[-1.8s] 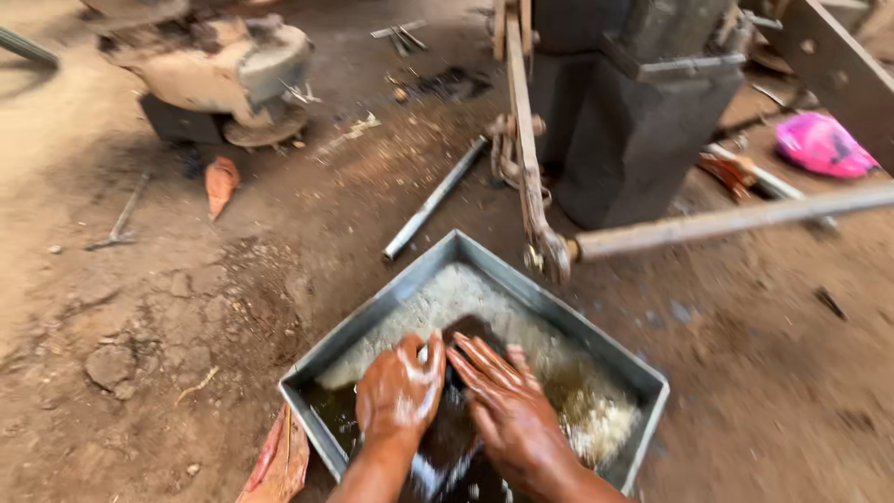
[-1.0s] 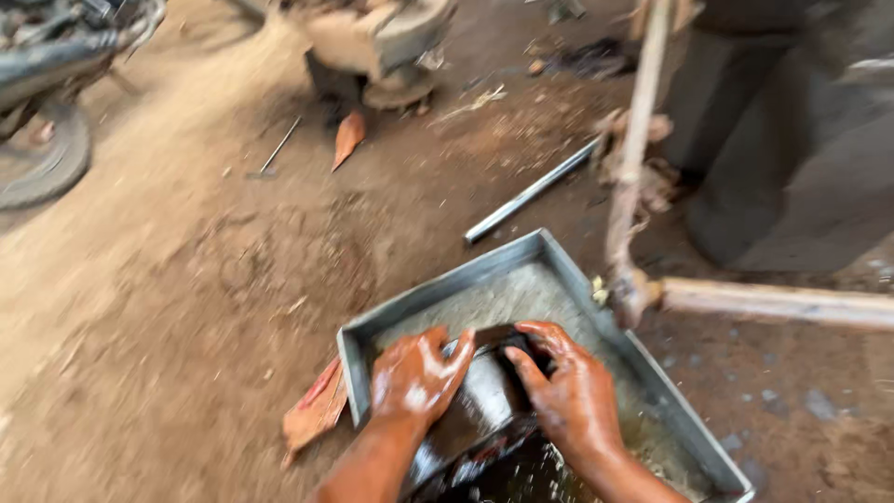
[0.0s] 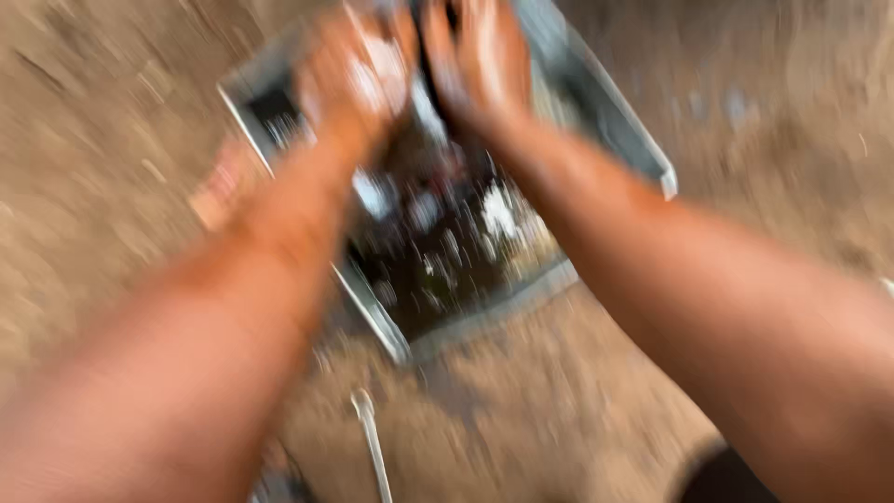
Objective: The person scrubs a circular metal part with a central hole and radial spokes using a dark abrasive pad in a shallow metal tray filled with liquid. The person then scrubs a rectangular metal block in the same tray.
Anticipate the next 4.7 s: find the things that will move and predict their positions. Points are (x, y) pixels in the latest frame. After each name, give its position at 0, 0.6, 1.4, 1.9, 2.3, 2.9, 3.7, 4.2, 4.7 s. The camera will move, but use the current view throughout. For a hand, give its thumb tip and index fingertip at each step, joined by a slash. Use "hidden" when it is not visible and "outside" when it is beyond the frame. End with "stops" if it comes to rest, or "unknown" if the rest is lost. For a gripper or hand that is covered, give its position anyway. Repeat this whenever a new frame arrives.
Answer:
dark round metal drum: (405, 140) (410, 189) (382, 200) (377, 196) (377, 187) (387, 183) (383, 170) (388, 171) (383, 185)
dark abrasive pad: (450, 35) (459, 72) (413, 98) (393, 111) (402, 93) (414, 67) (388, 26) (443, 116) (422, 144)
left hand: (426, 119)/(411, 137) (387, 67)/(369, 98) (379, 67)/(371, 94) (358, 71)/(348, 99) (344, 84)/(335, 118) (344, 114)/(328, 149) (356, 163)/(329, 177) (357, 86)/(347, 122) (371, 80)/(356, 121)
right hand: (447, 53)/(456, 47) (452, 68)/(432, 36) (418, 85)/(401, 63) (437, 102)/(411, 70) (445, 79)/(452, 86) (384, 59)/(408, 50) (367, 88)/(374, 37) (445, 118)/(438, 99) (425, 167)/(423, 147)

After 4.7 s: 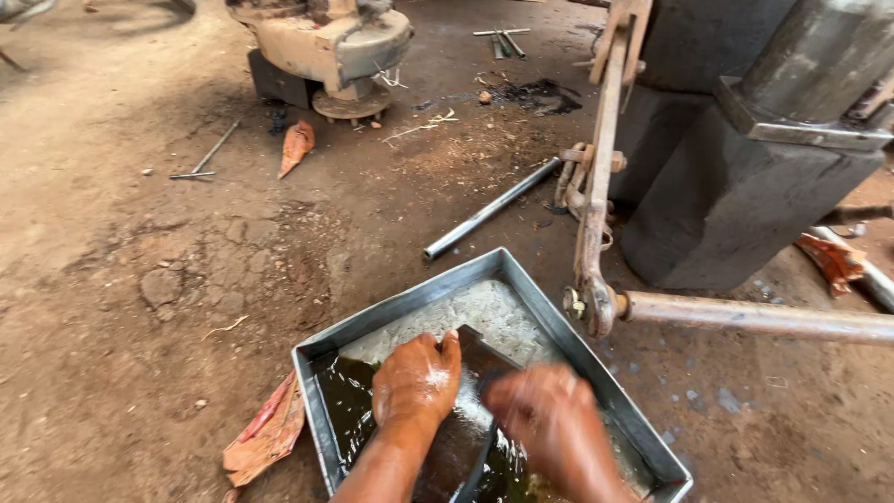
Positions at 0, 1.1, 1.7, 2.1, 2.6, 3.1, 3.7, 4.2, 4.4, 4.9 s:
dark abrasive pad: (492, 387) (460, 362) (487, 326) (504, 343) (500, 342) (477, 363) (493, 367) (454, 316) (475, 348) (397, 444)
left hand: (455, 335)/(436, 359) (442, 335)/(435, 358) (442, 335)/(433, 358) (443, 334)/(431, 357) (443, 339)/(433, 365) (446, 333)/(435, 359) (453, 329)/(437, 344) (427, 320)/(410, 348) (441, 332)/(425, 355) (431, 368)/(407, 361)
right hand: (494, 407)/(493, 390) (470, 374)/(463, 366) (494, 345)/(484, 330) (503, 345)/(496, 340) (494, 348)/(490, 343) (506, 394)/(483, 369) (477, 367)/(494, 350) (436, 323)/(442, 313) (460, 347)/(465, 336) (383, 478)/(384, 437)

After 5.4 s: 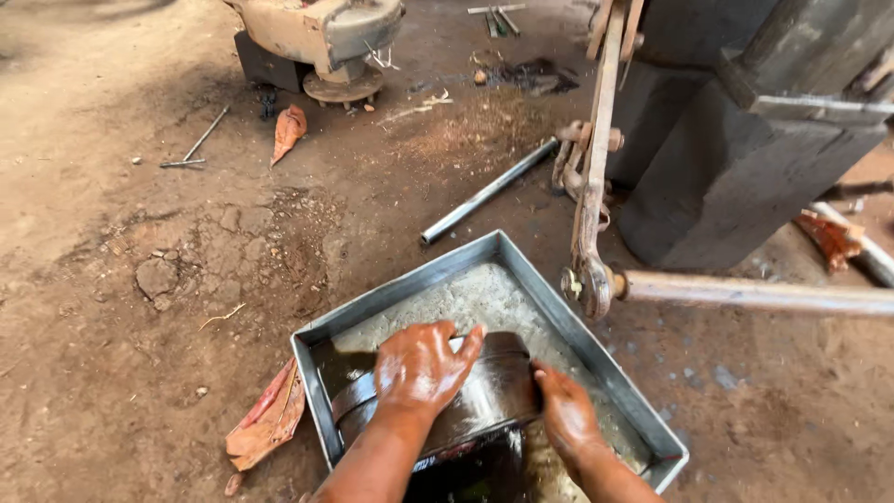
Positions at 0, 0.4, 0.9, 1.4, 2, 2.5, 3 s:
dark round metal drum: (440, 398) (443, 396) (431, 433) (452, 400) (446, 401) stops
dark abrasive pad: (536, 380) (502, 340) (477, 333) (527, 497) outside outside outside
left hand: (479, 331)/(445, 349) (444, 328)/(430, 355) (453, 331)/(436, 345) (471, 322)/(441, 329) (470, 325)/(440, 334) (470, 327)/(441, 340) (468, 328)/(438, 341)
right hand: (536, 393)/(532, 371) (514, 353)/(500, 333) (491, 327)/(478, 316) (526, 464)/(529, 454) outside outside/(475, 494) outside

